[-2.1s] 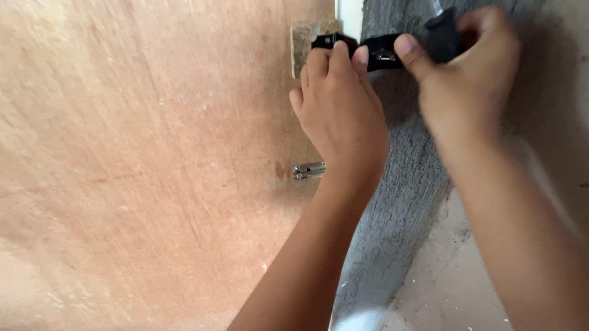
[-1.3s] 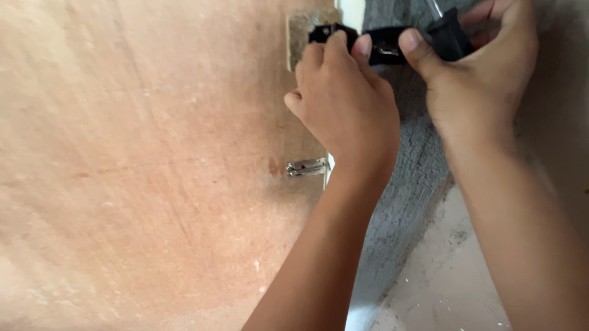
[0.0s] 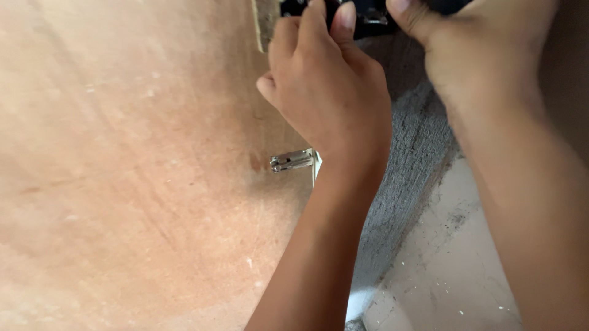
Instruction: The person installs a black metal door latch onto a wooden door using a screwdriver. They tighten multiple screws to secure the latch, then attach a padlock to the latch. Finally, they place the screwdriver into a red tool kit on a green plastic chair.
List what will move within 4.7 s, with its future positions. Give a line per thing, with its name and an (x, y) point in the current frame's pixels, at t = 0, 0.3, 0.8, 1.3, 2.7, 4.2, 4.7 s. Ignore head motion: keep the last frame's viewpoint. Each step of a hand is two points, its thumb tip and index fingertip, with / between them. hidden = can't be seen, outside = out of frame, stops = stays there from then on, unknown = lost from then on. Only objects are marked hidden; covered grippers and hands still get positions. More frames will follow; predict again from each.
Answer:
black-handled screwdriver: hidden hidden (378, 11) outside outside (370, 18) (464, 116)
black metal hasp latch: (364, 18) (363, 7) (334, 29) (332, 16) (353, 28) (335, 29) outside
left hand: (338, 9)/(328, 7) (334, 5)/outside (323, 26)/(303, 25) (317, 13)/(298, 10) (339, 26)/(326, 24) (328, 84)/(330, 67) (437, 48)/(449, 41)
right hand: (403, 9)/outside outside (354, 22)/(380, 41) (353, 7)/(377, 17) (380, 30)/(388, 25) (355, 38)/(364, 53) (507, 113)/(442, 153)

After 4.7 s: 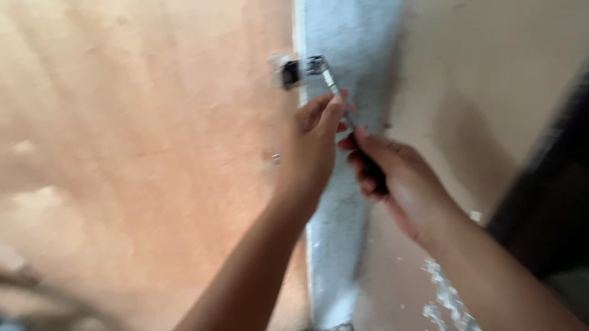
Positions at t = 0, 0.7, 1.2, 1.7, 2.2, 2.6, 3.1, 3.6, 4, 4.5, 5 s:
black-handled screwdriver: (353, 134) outside hidden hidden hidden hidden hidden hidden hidden hidden hidden
yellow padlock with keys and orange keychain: hidden hidden hidden hidden hidden hidden hidden hidden outside (425, 72) (391, 81)
small metal screwdriver bit: (327, 74) outside hidden hidden hidden hidden hidden hidden hidden hidden hidden
left hand: (334, 102)/(346, 100) outside unknown
right hand: (363, 131)/(343, 151) outside unknown

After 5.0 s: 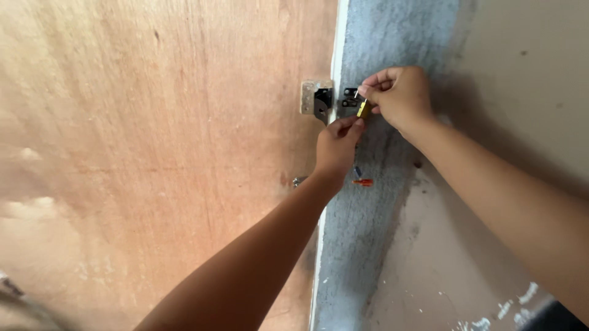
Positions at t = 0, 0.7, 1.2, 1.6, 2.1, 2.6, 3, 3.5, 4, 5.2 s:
black-handled screwdriver: hidden hidden hidden hidden hidden hidden hidden outside (480, 240) outside
yellow padlock with keys and orange keychain: (364, 109) (326, 83) (326, 83) (326, 83) (326, 83) (326, 83) (326, 83) (326, 83) (326, 83) hidden
small metal screwdriver bit: hidden hidden hidden hidden hidden hidden hidden outside (388, 226) hidden
left hand: (359, 120)/(362, 119) (357, 176)/(362, 165) (477, 193)/(496, 177) outside unknown
right hand: (361, 87)/(365, 84) (398, 174)/(388, 166) (538, 198)/(512, 191) outside unknown

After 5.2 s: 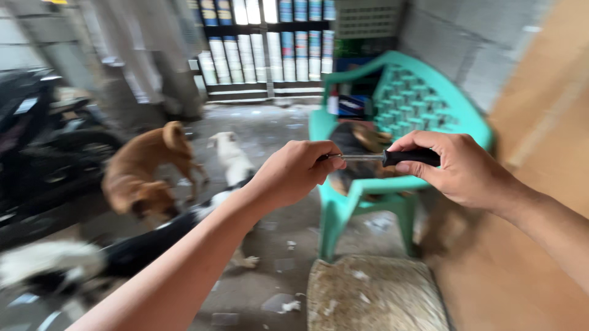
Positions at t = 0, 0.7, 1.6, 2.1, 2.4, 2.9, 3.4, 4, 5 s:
black-handled screwdriver: (383, 158) (238, 126) (153, 141) (2, 203) outside outside (116, 120) (240, 91) (326, 78)
small metal screwdriver bit: (328, 157) (184, 140) (110, 171) (5, 200) outside outside (90, 143) (224, 92) (314, 79)
left hand: (340, 161)/(336, 165) (201, 142)/(197, 144) (119, 170)/(111, 175) outside outside outside (80, 133)/(96, 146) (233, 103)/(225, 100) (320, 87)/(313, 83)
right hand: (396, 168)/(391, 152) (255, 133)/(247, 121) (167, 141)/(155, 136) (22, 197)/(6, 188) outside outside (114, 117)/(114, 127) (241, 93)/(243, 98) (347, 110)/(345, 114)

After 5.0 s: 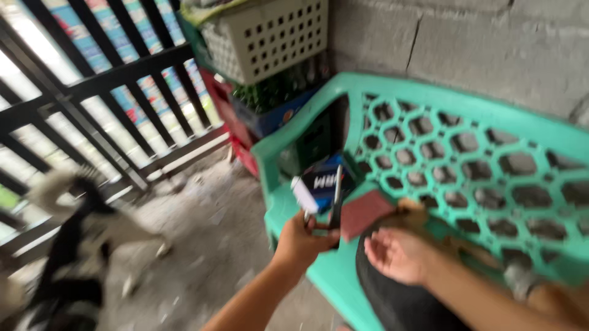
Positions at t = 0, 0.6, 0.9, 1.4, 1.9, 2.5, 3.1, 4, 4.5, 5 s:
black-handled screwdriver: (336, 206) (344, 179) (351, 183) (351, 185) (342, 171) (301, 192) (302, 220) (309, 216) stops
red tool kit case: (364, 213) (364, 213) (372, 219) (378, 228) (355, 234) (329, 233) (309, 244) (314, 242) stops
small metal screwdriver bit: (306, 219) (326, 190) (338, 190) (339, 192) (329, 179) (286, 202) hidden hidden hidden hidden
left hand: (337, 236)/(312, 230) (340, 207)/(328, 199) (347, 206)/(338, 199) (348, 204)/(339, 198) (340, 191)/(331, 185) (298, 215)/(285, 210) (303, 232)/(300, 225) (323, 257)/(323, 262) (319, 280)/(321, 280) (313, 257)/(309, 252)
right hand: (383, 233)/(377, 237) (368, 230)/(370, 226) (374, 213)/(372, 205) (367, 211)/(372, 209) (349, 220)/(353, 219) (344, 229)/(350, 232) (313, 290)/(318, 286) (314, 292)/(321, 288) (314, 288)/(320, 283) (316, 273)/(318, 269)

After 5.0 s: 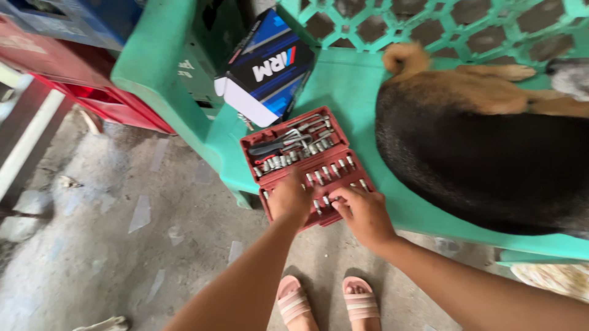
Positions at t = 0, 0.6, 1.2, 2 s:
left hand: (312, 188)/(302, 186) (288, 215)/(287, 226) (289, 222)/(276, 236) (303, 216)/(291, 176)
right hand: (334, 203)/(333, 197) (328, 196)/(340, 192) (328, 195)/(341, 191) (367, 182)/(363, 177)

